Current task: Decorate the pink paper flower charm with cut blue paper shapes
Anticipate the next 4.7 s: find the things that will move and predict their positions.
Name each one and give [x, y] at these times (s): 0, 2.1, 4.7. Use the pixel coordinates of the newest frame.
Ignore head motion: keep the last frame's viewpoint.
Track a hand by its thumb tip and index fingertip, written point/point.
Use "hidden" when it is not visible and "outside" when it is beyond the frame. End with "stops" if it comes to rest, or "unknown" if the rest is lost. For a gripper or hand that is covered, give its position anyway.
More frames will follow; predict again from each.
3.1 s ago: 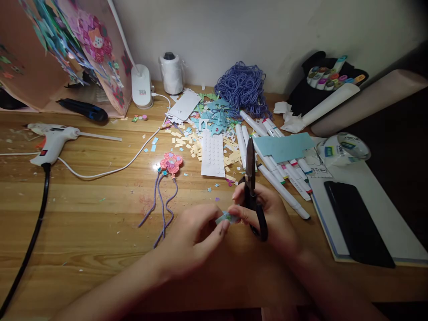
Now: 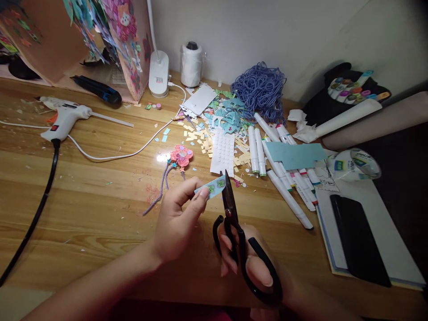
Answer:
black scissors: [232, 219] hidden [220, 238]
small blue paper strip with green drawings: [214, 187] [211, 192] [194, 195]
left hand: [207, 188]/[197, 212] [202, 182]/[192, 207] [208, 174]/[195, 187]

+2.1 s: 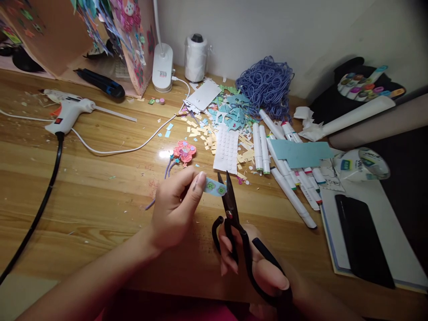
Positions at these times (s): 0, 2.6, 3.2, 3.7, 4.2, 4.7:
black scissors: hidden [222, 234] [222, 237] [226, 218] stops
small blue paper strip with green drawings: [215, 187] [197, 190] [200, 195] [216, 173] [222, 170] [223, 170]
left hand: [206, 177]/[196, 202] [212, 169]/[198, 182] [221, 187]/[201, 190] [205, 165]/[199, 181] [211, 175]/[207, 190] [216, 178]/[211, 193]

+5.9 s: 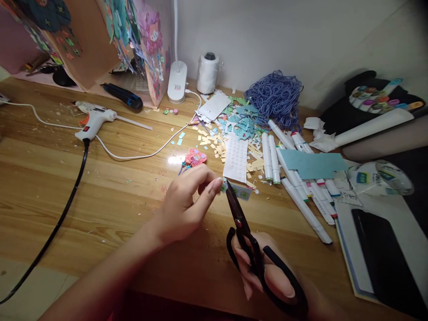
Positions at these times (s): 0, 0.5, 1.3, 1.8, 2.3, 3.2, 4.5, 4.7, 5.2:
black scissors: [241, 225] [241, 225] [240, 226] [240, 225] [242, 225] hidden [278, 209] [268, 219] [247, 209]
small blue paper strip with green drawings: [237, 189] [231, 195] [226, 197] [225, 201] [239, 201] hidden [248, 214] [242, 220] [223, 181]
left hand: [221, 182]/[216, 197] [219, 180]/[215, 193] [224, 185]/[218, 197] [224, 185]/[217, 197] [225, 187]/[224, 198] [217, 194]/[214, 198] [246, 208]/[240, 215] [244, 208]/[231, 227] [221, 183]/[218, 201]

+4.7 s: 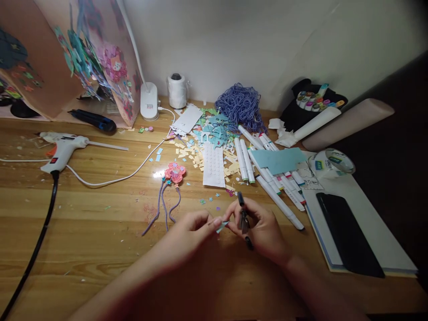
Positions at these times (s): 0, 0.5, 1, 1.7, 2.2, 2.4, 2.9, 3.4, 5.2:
black scissors: [244, 220] [224, 216] [216, 231] [219, 229] [221, 227] [220, 227] [224, 230] [223, 228] [222, 242]
small blue paper strip with green drawings: [222, 226] [200, 193] [207, 203] [207, 201] [207, 202] [206, 202] [203, 203] [207, 202] [192, 205]
left hand: [222, 215]/[213, 235] [197, 195]/[198, 212] [206, 202]/[197, 222] [207, 204]/[199, 223] [206, 202]/[199, 221] [204, 201]/[198, 222] [201, 198]/[196, 219] [206, 204]/[205, 222] [192, 189]/[184, 212]
right hand: [226, 223]/[239, 224] [254, 227]/[209, 240] [248, 251]/[211, 270] [260, 252]/[222, 269] [259, 263]/[225, 264] [257, 264]/[228, 264] [252, 272]/[226, 266] [254, 263]/[227, 265] [232, 287]/[233, 277]

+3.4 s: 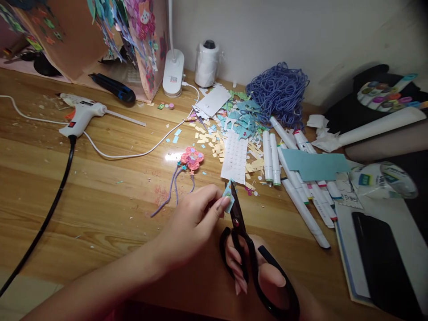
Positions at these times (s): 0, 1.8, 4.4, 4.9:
black scissors: [239, 228] [235, 242] hidden hidden
small blue paper strip with green drawings: [229, 197] [212, 198] [217, 179] [222, 194]
left hand: [228, 199]/[222, 219] [215, 180]/[202, 204] [224, 188]/[214, 195] [230, 204]/[217, 206]
right hand: [280, 281]/[237, 267] [247, 297]/[241, 279] unknown

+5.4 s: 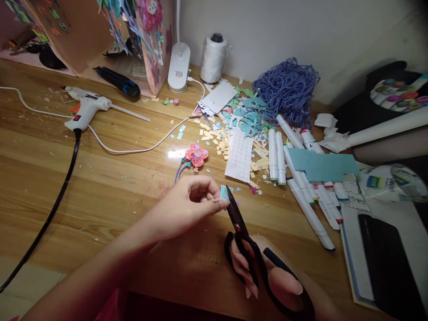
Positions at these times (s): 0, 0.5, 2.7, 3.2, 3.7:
left hand: [237, 210]/[218, 205] [236, 200]/[220, 201] [231, 190]/[225, 197] [237, 199]/[227, 205] [234, 197]/[224, 204]

